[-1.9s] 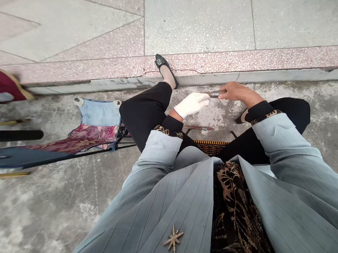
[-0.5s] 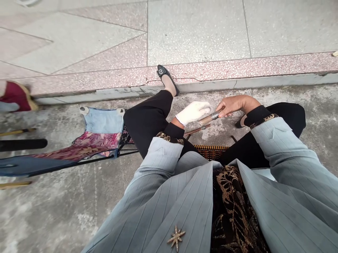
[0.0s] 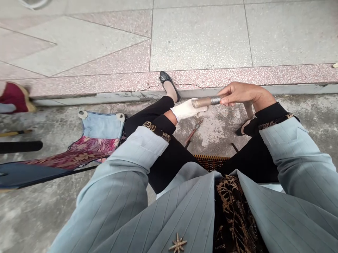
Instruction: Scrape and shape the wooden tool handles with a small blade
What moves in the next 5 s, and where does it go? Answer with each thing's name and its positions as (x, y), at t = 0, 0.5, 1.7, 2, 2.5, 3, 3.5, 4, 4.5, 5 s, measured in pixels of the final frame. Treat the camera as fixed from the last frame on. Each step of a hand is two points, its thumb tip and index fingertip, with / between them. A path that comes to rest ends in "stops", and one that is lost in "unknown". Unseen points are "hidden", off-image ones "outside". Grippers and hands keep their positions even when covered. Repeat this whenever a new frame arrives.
bent wooden handle with wire wrapping: (218, 100) (218, 94) (229, 75) (226, 101) (230, 94) (235, 84) (230, 107) (234, 86) (229, 108) (237, 84)
left hand: (211, 108)/(209, 111) (206, 104)/(205, 108) (218, 99)/(217, 103) (215, 99)/(215, 102) (218, 97)/(218, 99) (224, 103)/(221, 107) (219, 98)/(219, 102) (228, 108)/(222, 112) (221, 106)/(219, 110) (223, 100)/(220, 105)
right hand: (218, 106)/(216, 105) (220, 97)/(223, 99) (226, 81)/(231, 84) (228, 105)/(229, 105) (231, 100)/(225, 100) (234, 88)/(237, 91) (232, 112)/(229, 112) (231, 91)/(234, 95) (231, 113)/(234, 113) (235, 90)/(239, 94)

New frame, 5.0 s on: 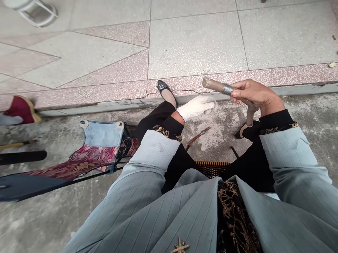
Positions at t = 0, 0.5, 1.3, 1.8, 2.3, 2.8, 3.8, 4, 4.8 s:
bent wooden handle with wire wrapping: (229, 90) (223, 98) (225, 94) (222, 99) (222, 116) (223, 94) (224, 111) (228, 96) (223, 112)
left hand: (217, 105)/(215, 110) (215, 113)/(210, 117) (220, 111)/(216, 117) (217, 114)/(213, 119) (215, 110)/(214, 114) (221, 113)/(217, 117) (214, 108)/(213, 111) (219, 109)/(215, 113) (213, 112)/(210, 117)
right hand: (227, 96)/(232, 99) (224, 103)/(227, 104) (224, 100)/(230, 103) (223, 104)/(227, 105) (224, 122)/(226, 121) (221, 98)/(230, 101) (225, 116)/(226, 117) (223, 102)/(229, 105) (224, 118)/(231, 116)

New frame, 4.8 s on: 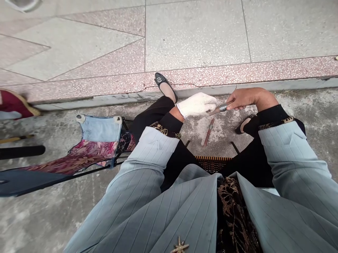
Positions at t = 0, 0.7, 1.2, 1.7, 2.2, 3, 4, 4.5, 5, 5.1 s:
bent wooden handle with wire wrapping: (224, 107) (226, 83) (222, 92) (224, 102) (221, 92) (225, 92) (221, 118) (223, 87) (224, 113) (223, 119)
left hand: (214, 107)/(210, 112) (220, 106)/(217, 110) (216, 108)/(212, 112) (217, 99)/(215, 103) (218, 109)/(212, 112) (221, 106)/(216, 109) (218, 110)/(216, 112) (224, 109)/(220, 114) (218, 114)/(216, 117) (218, 113)/(217, 116)
right hand: (225, 113)/(232, 111) (224, 87)/(232, 92) (223, 97)/(227, 99) (223, 107)/(223, 107) (220, 97)/(226, 99) (223, 98)/(232, 101) (225, 122)/(230, 120) (220, 91)/(227, 96) (227, 117)/(232, 116) (226, 122)/(232, 120)

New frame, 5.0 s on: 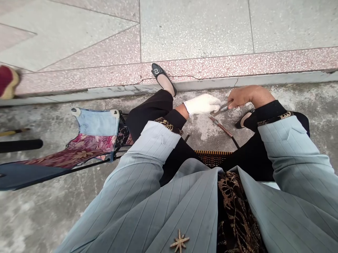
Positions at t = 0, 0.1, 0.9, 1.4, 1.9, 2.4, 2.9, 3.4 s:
bent wooden handle with wire wrapping: (224, 108) (223, 113) (225, 78) (225, 106) (227, 100) (229, 79) (224, 110) (226, 91)
left hand: (219, 108)/(216, 111) (219, 107)/(218, 110) (223, 101)/(218, 106) (218, 103)/(216, 106) (221, 101)/(217, 103) (224, 108)/(220, 113) (214, 92)/(213, 96) (218, 100)/(216, 101)
right hand: (228, 111)/(233, 110) (226, 117)/(233, 114) (223, 83)/(230, 87) (228, 109)/(232, 109) (227, 104)/(228, 105) (226, 84)/(233, 86) (227, 113)/(231, 113) (228, 98)/(229, 97)

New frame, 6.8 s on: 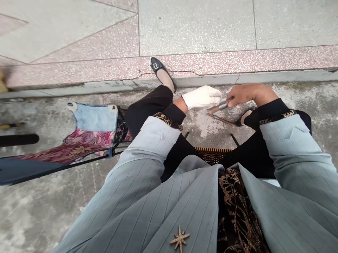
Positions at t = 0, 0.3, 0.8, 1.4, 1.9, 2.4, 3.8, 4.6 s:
bent wooden handle with wire wrapping: (228, 87) (231, 87) (228, 78) (227, 107) (229, 82) (228, 109) (229, 89) (216, 81)
left hand: (219, 101)/(217, 105) (221, 96)/(219, 99) (222, 102)/(219, 106) (215, 91)/(216, 95) (226, 104)/(222, 108) (219, 102)/(218, 105) (217, 92)/(212, 97) unknown

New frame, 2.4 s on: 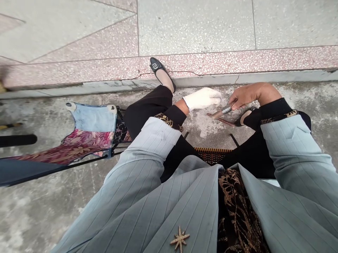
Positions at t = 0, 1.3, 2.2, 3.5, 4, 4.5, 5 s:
bent wooden handle with wire wrapping: (228, 109) (229, 90) (216, 81) (227, 61) (219, 99) (221, 90) (221, 79)
left hand: (219, 102)/(218, 105) (217, 92)/(212, 97) unknown
right hand: (232, 110)/(235, 107) (231, 94)/(234, 94) (217, 88)/(218, 91) (224, 69)/(226, 71) (225, 101)/(226, 103) (224, 97)/(222, 98) (223, 85)/(224, 87)

